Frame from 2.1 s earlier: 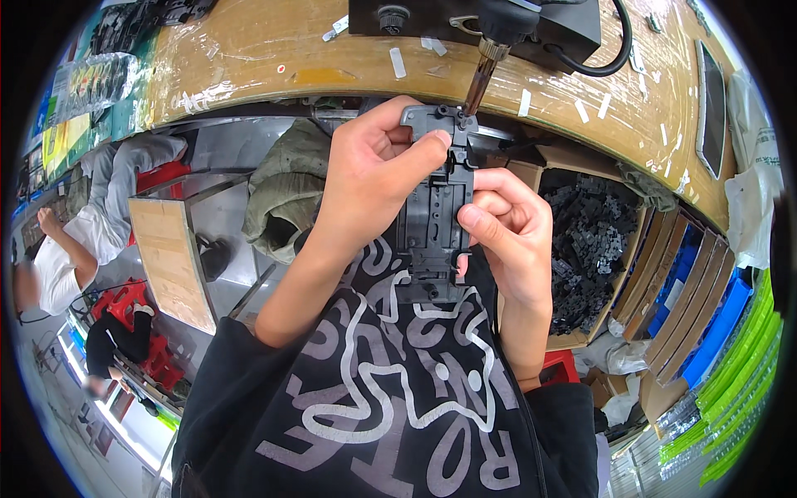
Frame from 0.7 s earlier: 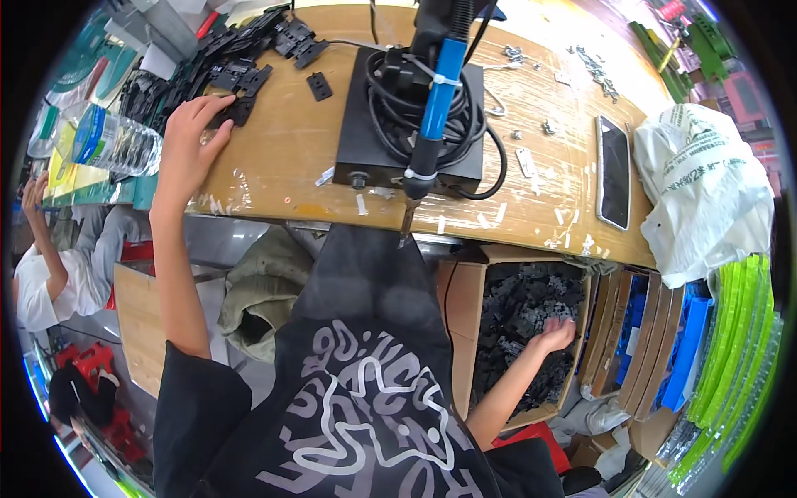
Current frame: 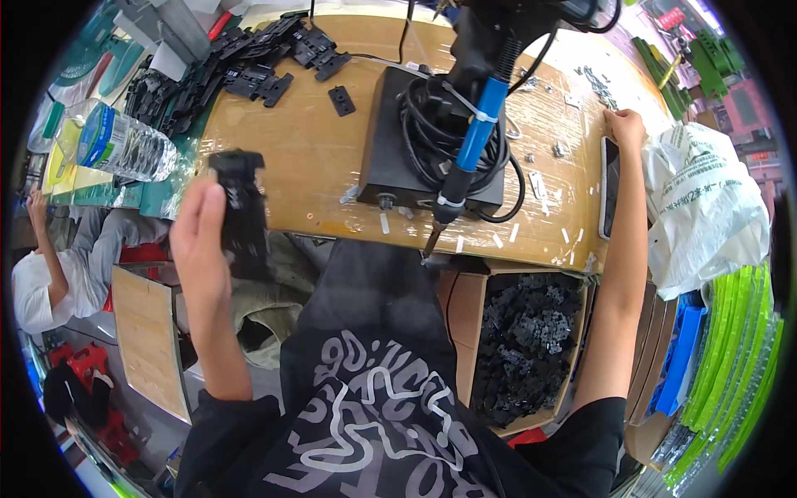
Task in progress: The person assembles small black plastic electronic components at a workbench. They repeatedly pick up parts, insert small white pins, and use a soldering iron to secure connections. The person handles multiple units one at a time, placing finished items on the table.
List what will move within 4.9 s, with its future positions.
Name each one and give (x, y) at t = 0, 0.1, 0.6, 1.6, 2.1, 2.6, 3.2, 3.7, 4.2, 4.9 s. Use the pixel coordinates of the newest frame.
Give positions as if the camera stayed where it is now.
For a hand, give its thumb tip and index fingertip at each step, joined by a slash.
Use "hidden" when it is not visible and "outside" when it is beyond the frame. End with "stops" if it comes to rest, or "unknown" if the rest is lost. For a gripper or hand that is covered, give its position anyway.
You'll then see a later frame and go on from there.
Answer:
black plastic toy car chassis: (243, 214) (282, 253) (390, 331) (428, 349) (431, 354) (431, 344) (425, 350) (389, 357) (405, 323) (407, 321)
left hand: (206, 187)/(217, 171) (255, 224)/(265, 213) (407, 331)/(405, 306) (440, 362)/(445, 338) (439, 364)/(444, 340) (429, 358)/(433, 333) (433, 358)/(435, 345) (419, 316)/(437, 314) (408, 277)/(408, 265) (410, 272)/(409, 261)
right hand: (605, 112)/(611, 115) (615, 114)/(620, 118) (598, 214)/(602, 204) (461, 342)/(474, 326) (464, 337)/(477, 324) (451, 324)/(469, 321) (452, 338)/(456, 329) (445, 316)/(440, 308) (425, 325)/(417, 302) (425, 321)/(419, 300)

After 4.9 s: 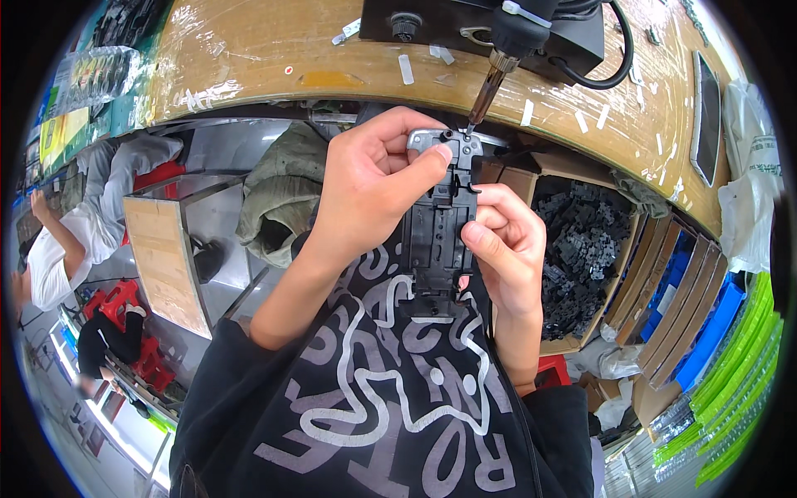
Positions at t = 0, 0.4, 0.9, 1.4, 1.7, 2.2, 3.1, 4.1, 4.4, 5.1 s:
black plastic toy car chassis: (440, 224) (441, 223) (437, 220) (434, 215) (440, 215) (442, 215) (445, 210) (552, 253) (553, 273) hidden
left hand: (447, 151)/(446, 136) (445, 150)/(444, 135) (443, 146)/(444, 133) (439, 144)/(440, 128) (445, 139)/(443, 120) (448, 137)/(449, 120) (446, 133)/(447, 117) (317, 141)/(326, 137) (263, 133)/(274, 134) (212, 62)/(227, 55)
right hand: (466, 227)/(459, 194) (473, 219)/(457, 194) (469, 216)/(456, 193) (466, 210)/(453, 187) (470, 210)/(456, 186) (476, 203)/(459, 185) (478, 198)/(463, 179) (569, 251)/(568, 252) (580, 290)/(572, 293) unknown

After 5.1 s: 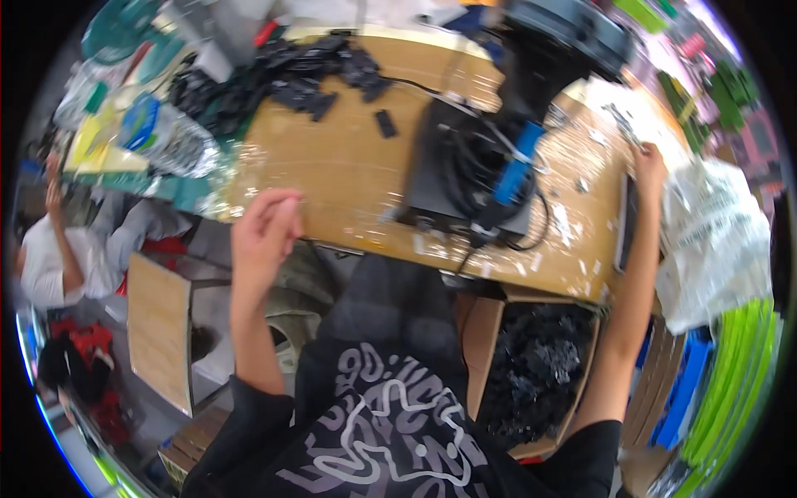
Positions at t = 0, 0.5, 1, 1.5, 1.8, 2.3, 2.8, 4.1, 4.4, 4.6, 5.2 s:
black plastic toy car chassis: hidden (262, 66) (265, 67) (264, 64) (321, 96) (461, 348) (456, 352) (453, 352) (453, 350) (454, 352) (460, 375)
small silver pin piece: hidden hidden hidden (596, 266) (586, 304) (520, 327) (510, 332) (505, 337) (505, 335) (505, 338) (501, 351)
left hand: (293, 203)/(299, 198) (267, 68)/(254, 58) (278, 49)/(256, 59) (276, 34)/(260, 36) (325, 107)/(307, 100) (437, 367)/(431, 347) (428, 366)/(429, 353) (428, 363)/(429, 349) (427, 360)/(429, 347) (426, 363)/(429, 351) (440, 357)/(448, 353)
right hand: (632, 144)/(642, 143) (635, 146)/(632, 141) (619, 209)/(623, 198) (601, 270)/(603, 258) (587, 310)/(598, 305) (518, 335)/(531, 318) (508, 337)/(527, 328) (504, 342)/(520, 336) (503, 341)/(519, 334) (503, 342)/(519, 336) (504, 352)/(519, 337)

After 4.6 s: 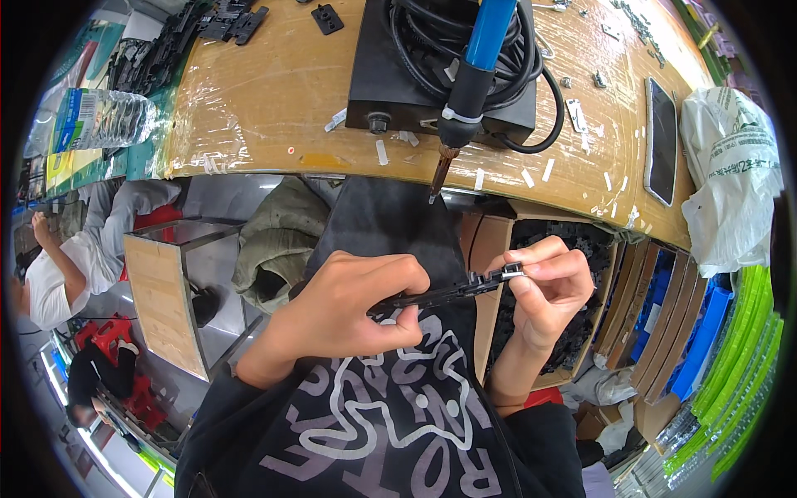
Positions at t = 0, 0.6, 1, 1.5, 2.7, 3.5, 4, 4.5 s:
black plastic toy car chassis: (443, 294) (452, 326) (410, 315) (415, 272) (414, 268) (414, 268) (414, 268) (410, 258)
small silver pin piece: (512, 274) (506, 293) hidden hidden hidden hidden hidden hidden
left hand: (408, 309)/(409, 295) (426, 302)/(439, 293) (438, 281)/(456, 263) (423, 239)/(421, 216) (424, 234)/(421, 208) (426, 226)/(425, 201) (424, 221)/(425, 199) (423, 214)/(422, 191)
right hand: (509, 279)/(531, 272) (510, 294)/(531, 274) (468, 263)/(483, 239) (438, 277)/(437, 249) (440, 269)/(437, 244) (443, 262)/(439, 241) (441, 260)/(437, 241) (436, 254)/(434, 237)

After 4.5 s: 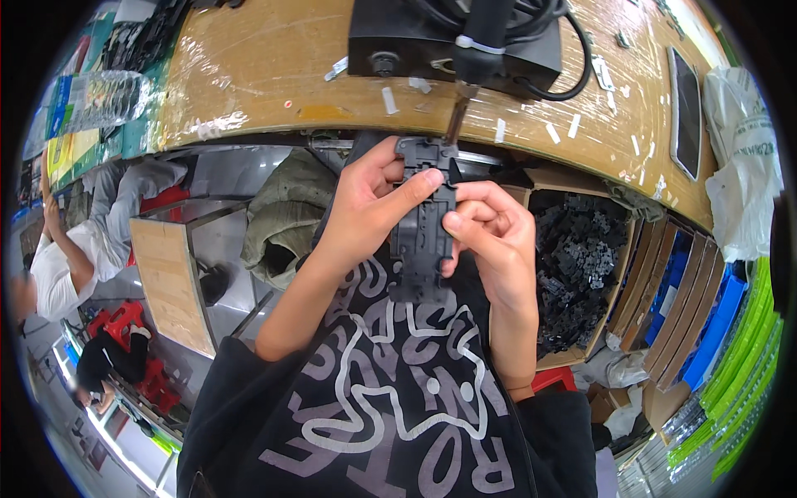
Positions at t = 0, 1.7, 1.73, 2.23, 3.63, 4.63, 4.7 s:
black plastic toy car chassis: outside outside outside outside (375, 195) (392, 260) (402, 271)
small silver pin piece: hidden hidden hidden hidden (545, 252) (531, 238) (544, 243)
left hand: (437, 171)/(437, 148) (208, 41)/(199, 24) (216, 29)/(203, 9) outside (357, 185)/(342, 130) (375, 321)/(318, 257) (414, 329)/(358, 250)
right hand: (452, 217)/(450, 198) (682, 68)/(684, 55) (678, 51)/(678, 37) (675, 25)/(669, 18) (539, 270)/(568, 243) (534, 248)/(558, 240) (551, 258)/(572, 248)

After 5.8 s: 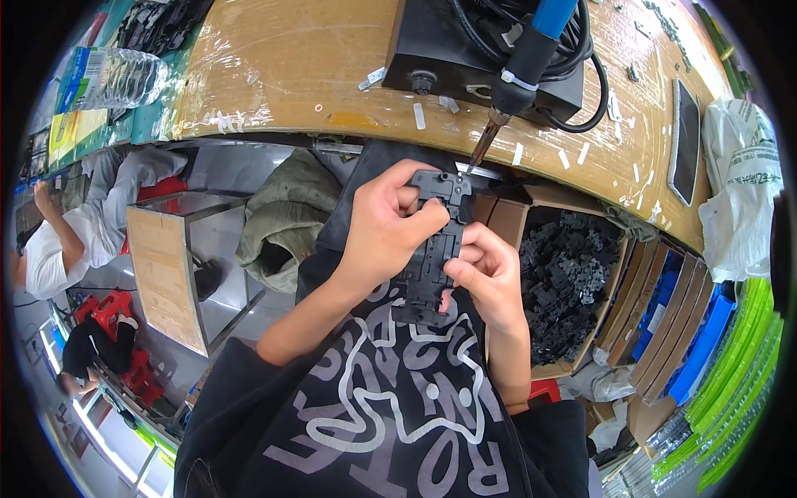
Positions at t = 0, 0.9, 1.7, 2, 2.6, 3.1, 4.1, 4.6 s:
black plastic toy car chassis: (432, 249) (436, 249) (434, 244) (434, 233) (440, 240) stops
left hand: (440, 205)/(443, 185) (445, 203)/(446, 180) (446, 199)/(446, 178) (445, 193)/(445, 168) (448, 194)/(450, 166) (450, 189)/(454, 159) (445, 194)/(462, 177) (445, 190)/(462, 173)
right hand: (448, 263)/(448, 247) (454, 258)/(454, 252) (455, 251)/(456, 251) (453, 243)/(452, 241) (458, 245)/(459, 245) (462, 240)/(463, 244) stops

